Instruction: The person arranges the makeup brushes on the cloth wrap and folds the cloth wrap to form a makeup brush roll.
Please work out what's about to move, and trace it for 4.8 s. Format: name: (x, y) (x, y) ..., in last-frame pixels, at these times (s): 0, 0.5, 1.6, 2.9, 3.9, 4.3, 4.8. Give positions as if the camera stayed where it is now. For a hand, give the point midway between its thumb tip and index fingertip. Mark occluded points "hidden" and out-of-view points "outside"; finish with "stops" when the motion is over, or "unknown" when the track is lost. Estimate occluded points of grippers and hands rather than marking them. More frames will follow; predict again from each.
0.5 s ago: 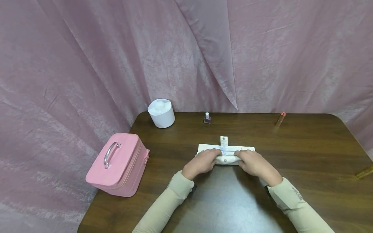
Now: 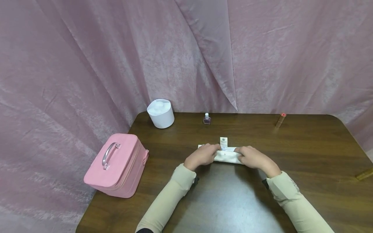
left hand: (216, 151) (216, 147) (224, 162) (223, 161) (220, 160) stops
right hand: (233, 155) (234, 152) (233, 149) (223, 144) (223, 150) stops

